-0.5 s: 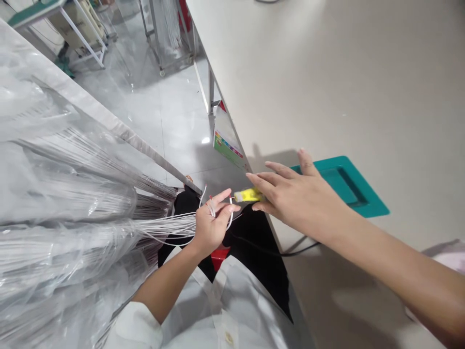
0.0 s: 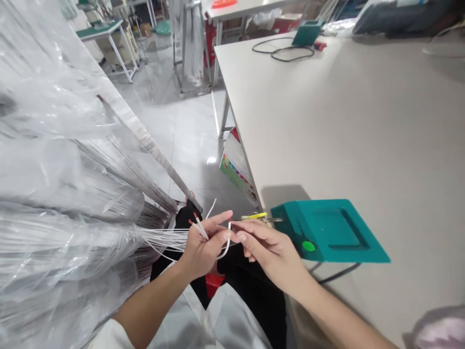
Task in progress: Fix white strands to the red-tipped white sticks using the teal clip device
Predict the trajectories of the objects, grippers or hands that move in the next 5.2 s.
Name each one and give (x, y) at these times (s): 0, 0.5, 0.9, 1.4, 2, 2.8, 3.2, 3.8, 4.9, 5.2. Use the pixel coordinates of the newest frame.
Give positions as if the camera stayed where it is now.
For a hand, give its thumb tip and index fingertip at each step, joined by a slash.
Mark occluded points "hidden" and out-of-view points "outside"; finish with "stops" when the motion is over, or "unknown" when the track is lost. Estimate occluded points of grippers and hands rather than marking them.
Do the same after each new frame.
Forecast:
red-tipped white stick: (226, 250) (225, 244) (220, 234) hidden hidden hidden hidden hidden hidden hidden
red-tipped white stick: hidden hidden hidden (233, 228) (214, 231) (224, 234) (224, 238) (210, 267) (232, 253) (232, 272)
red-tipped white stick: hidden hidden hidden hidden (200, 229) (204, 236) (203, 236) (197, 235) (205, 248) (212, 248)
left hand: (231, 232)/(232, 213) (230, 240)/(233, 217) (217, 217)/(216, 197) (224, 230)/(237, 221) (220, 225)/(224, 220) (228, 232)/(232, 241) (226, 233)/(228, 245) (224, 239)/(226, 257) (234, 246)/(234, 255) (240, 245)/(240, 252)
right hand: (240, 233)/(232, 229) (238, 226)/(231, 228) (241, 229)/(237, 208) (235, 226)/(235, 238) (238, 228)/(229, 224) (232, 229)/(228, 232) (232, 230)/(229, 232) (229, 241)/(226, 241) (242, 248)/(234, 243) (255, 253)/(243, 250)

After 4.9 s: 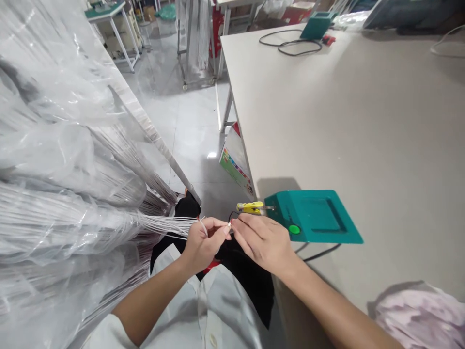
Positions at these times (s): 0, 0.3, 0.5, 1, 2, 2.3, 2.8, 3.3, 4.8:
red-tipped white stick: (227, 233) (227, 248) (227, 242) (231, 237) (229, 235) (234, 232) (235, 231) (227, 233) hidden
red-tipped white stick: (203, 228) (210, 228) (207, 226) (209, 222) (212, 215) (216, 212) (219, 212) (209, 213) (220, 223)
left hand: (230, 226)/(229, 235) (234, 225)/(234, 233) (235, 223)/(236, 230) (233, 231)/(237, 235) (236, 215)/(233, 202) (241, 211)/(236, 199) (241, 211)/(238, 198) (231, 210)/(228, 197) (228, 228)/(228, 206)
right hand: (236, 228)/(229, 224) (247, 232)/(237, 230) (252, 233)/(243, 223) (241, 231)/(237, 227) (269, 210)/(262, 198) (269, 205)/(263, 206) (264, 206)/(260, 199) (253, 214)/(254, 194) (226, 217)/(220, 218)

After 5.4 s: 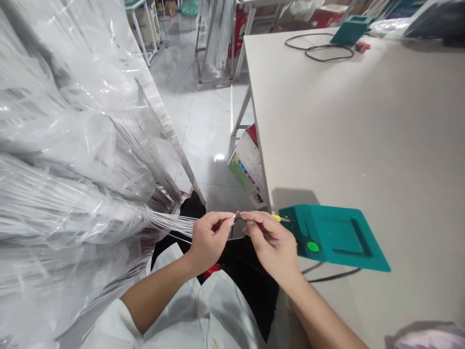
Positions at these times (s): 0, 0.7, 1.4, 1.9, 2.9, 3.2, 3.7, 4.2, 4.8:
red-tipped white stick: (230, 222) (228, 225) (232, 229) (232, 222) (231, 233) (233, 231) (235, 228) (236, 231) (237, 231)
left hand: (230, 220)/(235, 218) (229, 224)/(234, 225) (232, 228)/(236, 230) (231, 222)/(232, 224) (230, 229)/(233, 237) (234, 226)/(235, 236) (236, 224)/(235, 232) (239, 227)/(237, 237) (236, 226)/(229, 226)
right hand: (250, 223)/(242, 218) (245, 223)/(240, 219) (240, 225)/(237, 228) (240, 224)/(234, 223) (242, 229)/(233, 233) (240, 228)/(235, 229) (245, 224)/(238, 224) (247, 229)/(241, 223) (251, 230)/(241, 235)

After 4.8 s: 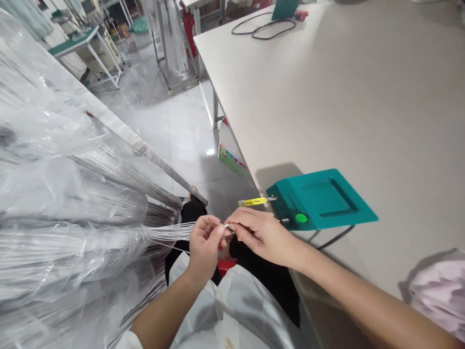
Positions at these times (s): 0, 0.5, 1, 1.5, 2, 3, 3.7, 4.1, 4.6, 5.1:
red-tipped white stick: (225, 229) (228, 233) (228, 230) (228, 249) (237, 238) (228, 243) (229, 243) (229, 246) (233, 246) (233, 246)
left hand: (223, 224)/(218, 225) (222, 233)/(232, 223) (227, 227)/(227, 215) (232, 222)/(231, 208) (239, 210)/(235, 196) (230, 214)/(230, 217) (234, 220)/(233, 221) (234, 221)/(233, 223) (235, 224)/(223, 219) (238, 230)/(237, 215)
right hand: (236, 224)/(229, 231) (234, 230)/(238, 237) (238, 224)/(232, 229) (260, 215)/(250, 204) (269, 198)/(253, 205) (251, 210)/(247, 217) (247, 210)/(248, 218) (239, 212)/(235, 216) (238, 221)/(235, 220) (241, 220)/(240, 229)

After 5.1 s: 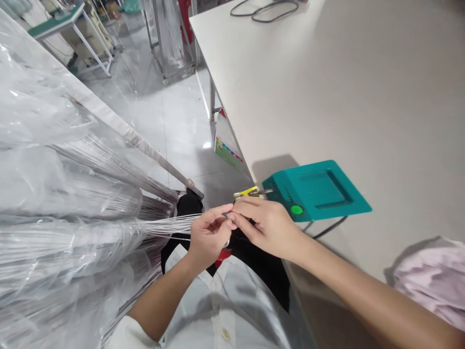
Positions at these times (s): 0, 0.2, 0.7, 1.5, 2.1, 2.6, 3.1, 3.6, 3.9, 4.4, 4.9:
red-tipped white stick: (228, 239) (228, 243) (230, 233) (235, 223) (229, 227) (235, 224) (235, 222) (223, 227) (231, 247) (231, 250) (221, 211)
left hand: (233, 223)/(232, 208) (232, 223)/(232, 208) (231, 202)/(227, 189) (240, 203)/(235, 187) (230, 205)/(226, 188) (235, 203)/(230, 186) (240, 203)/(233, 188) (222, 204)/(220, 187) (229, 218)/(230, 195) (234, 224)/(233, 198) (211, 210)/(204, 197)
right hand: (236, 213)/(235, 222) (236, 216)/(237, 221) (262, 191)/(253, 190) (257, 198)/(249, 177) (254, 201)/(249, 181) (261, 195)/(250, 188) (258, 199)/(253, 186) (250, 202)/(242, 192) (231, 218)/(225, 215) (237, 213)/(230, 218) (251, 211)/(239, 202)

